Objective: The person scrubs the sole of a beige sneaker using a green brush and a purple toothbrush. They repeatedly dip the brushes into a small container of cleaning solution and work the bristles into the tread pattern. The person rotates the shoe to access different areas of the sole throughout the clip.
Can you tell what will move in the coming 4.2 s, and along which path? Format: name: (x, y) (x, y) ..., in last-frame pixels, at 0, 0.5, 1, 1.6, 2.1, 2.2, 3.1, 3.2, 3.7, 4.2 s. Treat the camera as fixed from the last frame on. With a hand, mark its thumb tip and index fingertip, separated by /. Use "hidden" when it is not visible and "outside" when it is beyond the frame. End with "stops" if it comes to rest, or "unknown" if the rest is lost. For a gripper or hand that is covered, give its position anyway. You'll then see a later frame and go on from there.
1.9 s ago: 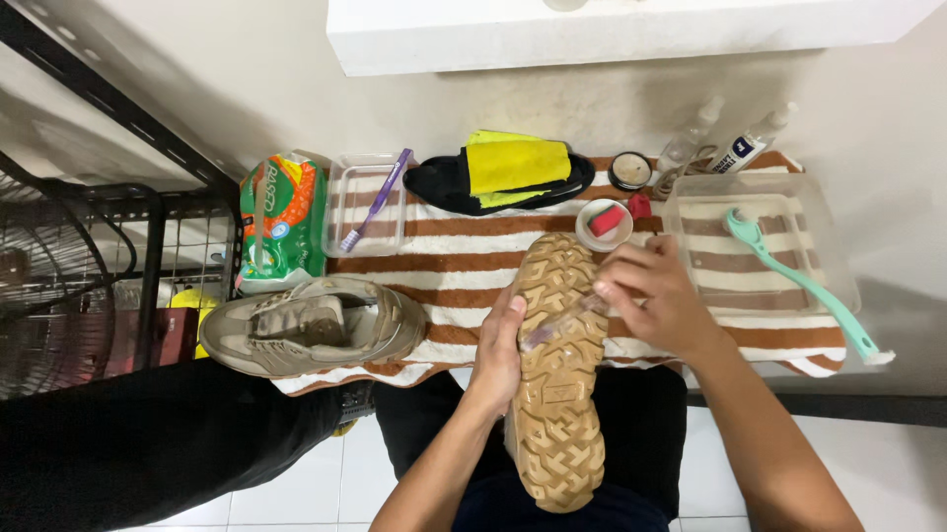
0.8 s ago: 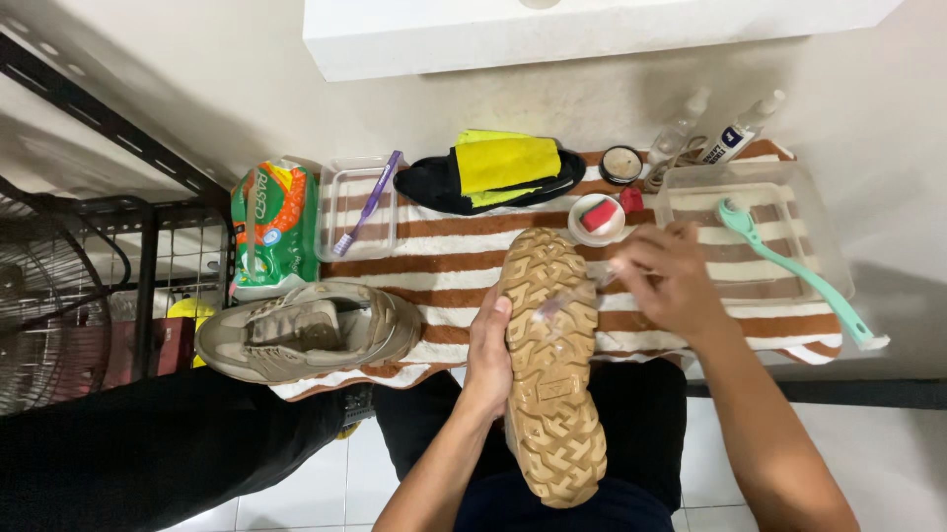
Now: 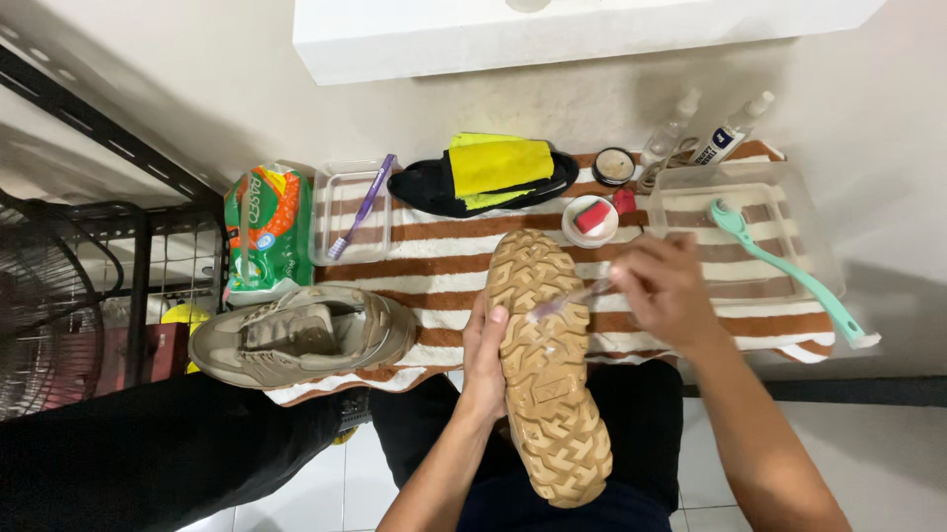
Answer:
beige sneaker with tan tread sole: (545, 366) (535, 346) (534, 342) (540, 345) (543, 347) (542, 348) (542, 349) (542, 348) (542, 349) (540, 362)
clear toothbrush with red grip and purple bristles: (601, 287) (590, 290) (603, 298) (613, 281) (622, 265) (614, 281) (613, 287) (621, 276) (622, 267) (612, 268)
left hand: (501, 307)/(502, 275) (478, 290)/(485, 259) (482, 281)/(489, 252) (494, 287)/(501, 253) (497, 289)/(517, 269) (498, 290)/(518, 267) (496, 288)/(515, 258) (494, 288)/(517, 267) (497, 287)/(518, 265) (494, 283)/(501, 260)
right hand: (610, 266)/(612, 284) (600, 289)/(605, 299) (612, 297)/(608, 298) (620, 273)/(617, 277) (637, 257)/(629, 259) (628, 279)/(629, 279) (628, 283)/(624, 287) (639, 270)/(628, 278) (638, 257)/(637, 262) (625, 267)/(617, 269)

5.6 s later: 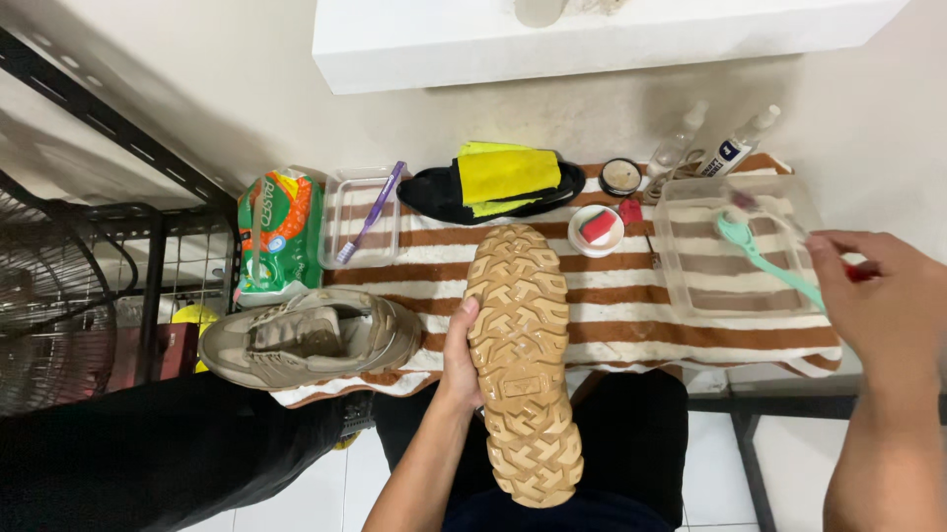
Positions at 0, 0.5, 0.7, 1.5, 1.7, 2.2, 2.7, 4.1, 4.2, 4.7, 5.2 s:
clear toothbrush with red grip and purple bristles: (800, 233) (624, 276) (638, 273) (624, 272) (631, 269) (630, 266) (637, 262) (625, 269) (635, 255) (635, 249) (617, 257)
left hand: (471, 302)/(515, 290) (482, 280)/(525, 281) (478, 280)/(515, 279) (483, 272)/(522, 274) (484, 273)/(519, 276) (481, 271)/(516, 271) (479, 269)/(514, 266) (480, 279)/(519, 279) (483, 281)/(523, 282) (481, 278)/(522, 281) (494, 282)/(502, 257)
right hand: (818, 239)/(816, 237) (633, 277)/(631, 276) (643, 272)/(642, 271) (633, 269)/(628, 267) (637, 268)/(637, 266) (632, 268)/(631, 266) (641, 263)/(641, 258) (629, 267)/(628, 265) (639, 250)/(637, 250) (637, 246)/(633, 247) (624, 245)/(621, 245)

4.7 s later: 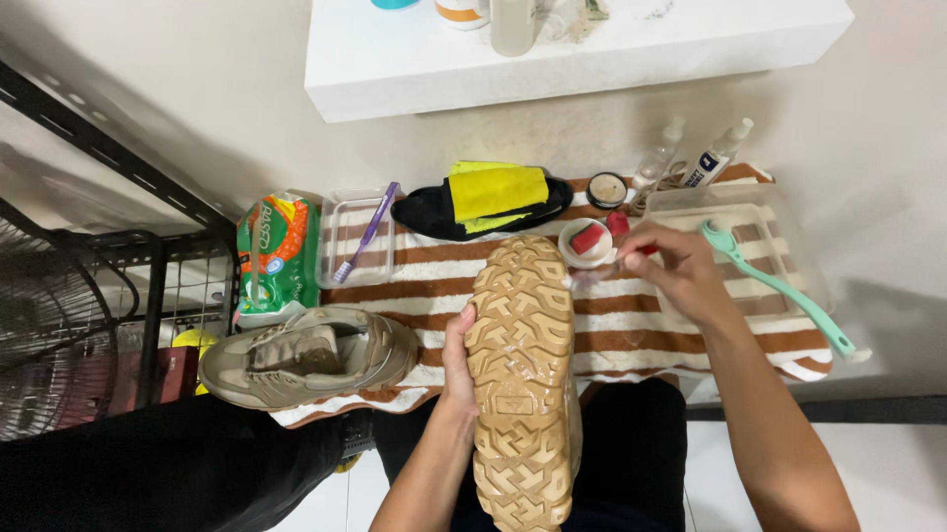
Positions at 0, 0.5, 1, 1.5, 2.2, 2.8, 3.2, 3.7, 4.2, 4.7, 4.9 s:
beige sneaker with tan tread sole: (521, 383) (530, 370) (541, 367) (544, 373) (544, 382) (522, 375) (516, 368) (539, 373) (527, 390) (531, 385) (536, 383)
clear toothbrush with red grip and purple bristles: (620, 262) (602, 270) (594, 264) (591, 267) (593, 270) (757, 242) (761, 248) (620, 260) (600, 250) (610, 238) (597, 249)
left hand: (471, 294)/(513, 296) (484, 298)/(492, 273) (503, 314)/(502, 273) (510, 318)/(516, 277) (509, 321)/(519, 285) (483, 319)/(500, 288) (475, 324)/(487, 282) (509, 316)/(520, 276) (498, 317)/(517, 284) (504, 317)/(521, 281) (513, 318)/(526, 282)
right hand: (621, 258)/(618, 259) (608, 257)/(605, 258) (601, 254)/(592, 263) (599, 256)/(588, 260) (600, 254)/(593, 268) (786, 242)/(771, 248) (780, 255)/(773, 252) (620, 257)/(634, 257) (593, 243)/(607, 247) (609, 227)/(616, 230) (592, 239)/(598, 246)

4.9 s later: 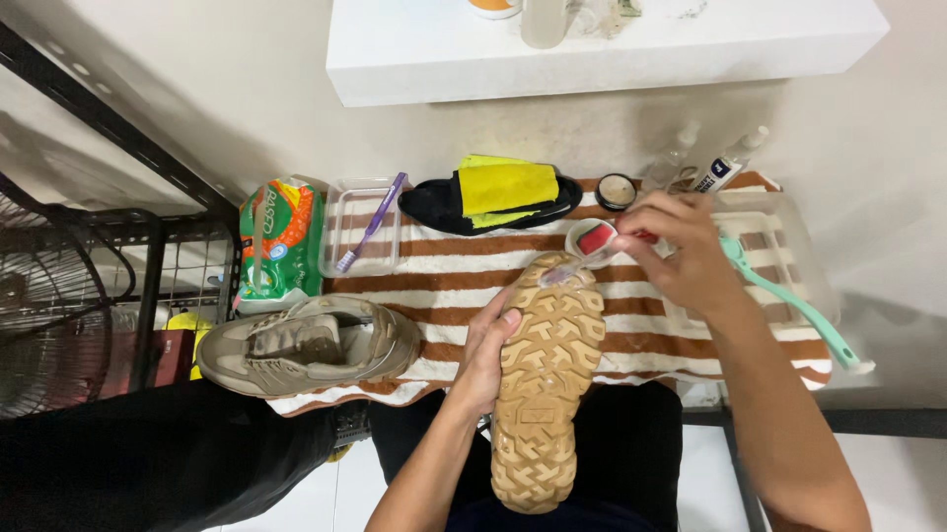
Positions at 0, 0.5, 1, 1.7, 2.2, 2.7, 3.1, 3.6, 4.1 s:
beige sneaker with tan tread sole: (543, 381) (551, 374) (555, 369) (556, 377) (563, 376) stops
clear toothbrush with red grip and purple bristles: (613, 250) (593, 262) (598, 275) (615, 260) (625, 255) (620, 260) (621, 267) (622, 259) (630, 255)
left hand: (524, 315)/(537, 280) (528, 310)/(541, 275) (518, 301)/(531, 268) (532, 310)/(542, 271) (535, 310)/(538, 273) (550, 315)/(549, 276) (539, 315)/(543, 269) (542, 325)/(542, 274) (543, 321)/(536, 274)
right hand: (608, 240)/(613, 247) (595, 251)/(602, 253) (604, 268)/(613, 273) (624, 245)/(636, 253) (646, 231)/(654, 253) (631, 242)/(639, 253) (628, 245)/(637, 258) (630, 238)/(635, 252) (647, 235)/(652, 251)

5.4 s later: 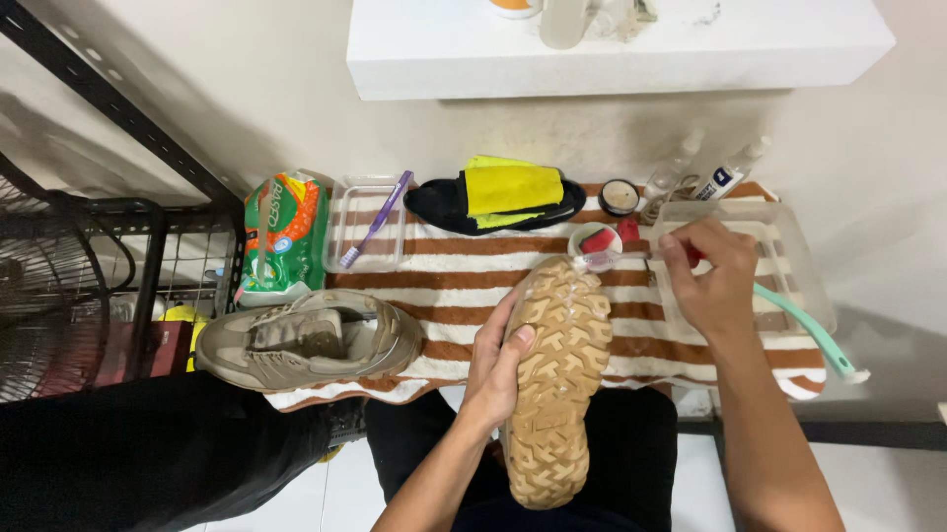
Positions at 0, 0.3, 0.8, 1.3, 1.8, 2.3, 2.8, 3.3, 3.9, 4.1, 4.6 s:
clear toothbrush with red grip and purple bristles: (648, 256) (646, 257) (656, 254) (639, 263) (638, 267) (626, 275) (630, 280) (621, 287) (622, 289) (622, 291) (641, 286)
left hand: (529, 332)/(534, 277) (528, 327)/(535, 277) (525, 325)/(532, 274) (514, 320)/(522, 269) (508, 320)/(525, 273) (506, 313)/(523, 274) (507, 300)/(542, 298) (503, 305)/(541, 304) (492, 309)/(539, 309) (490, 310)/(536, 309) (507, 325)/(522, 280)
right hand: (663, 233)/(666, 254) (659, 228)/(657, 254) (673, 227)/(679, 252) (655, 244)/(655, 276) (650, 244)/(647, 274) (640, 256)/(630, 281) (642, 260)/(626, 287) (635, 260)/(617, 295) (629, 268)/(614, 300) (634, 271)/(625, 309) (656, 263)/(660, 297)

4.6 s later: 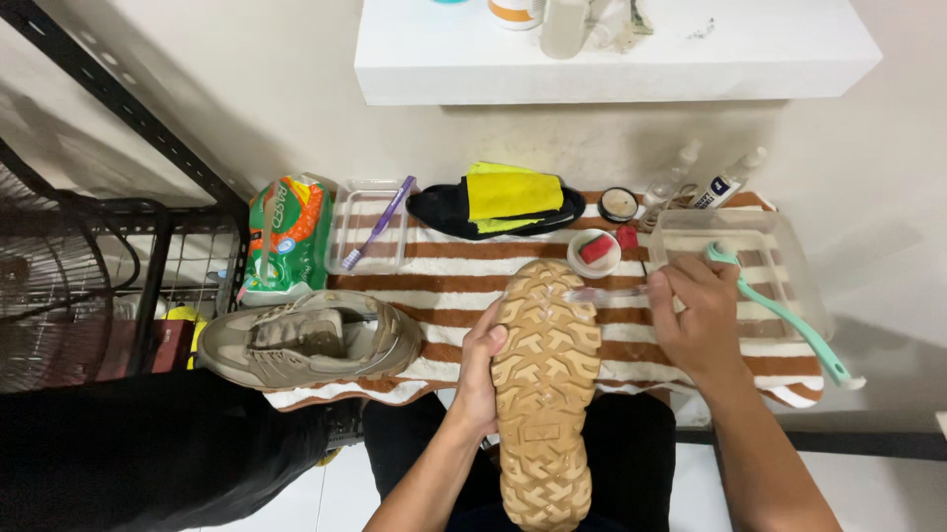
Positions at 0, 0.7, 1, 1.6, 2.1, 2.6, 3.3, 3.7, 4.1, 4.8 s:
clear toothbrush with red grip and purple bristles: (639, 291) (635, 295) (660, 283) (637, 290) (638, 296) (736, 266) (672, 283) (623, 293) (606, 300) (636, 282)
left hand: (507, 327)/(522, 284) (519, 332)/(519, 285) (531, 341)/(536, 291) (527, 340)/(535, 292) (532, 337)/(539, 291) (509, 340)/(517, 295) (544, 356)/(550, 305) (535, 363)/(542, 306) (526, 364)/(537, 308) (522, 361)/(534, 305)
right hand: (653, 269)/(658, 303) (648, 282)/(655, 298) (677, 257)/(689, 294) (645, 258)/(667, 293) (647, 264)/(662, 299) (733, 259)/(743, 280) (696, 248)/(702, 301) (633, 263)/(647, 300) (611, 262)/(620, 307) (641, 250)/(656, 293)

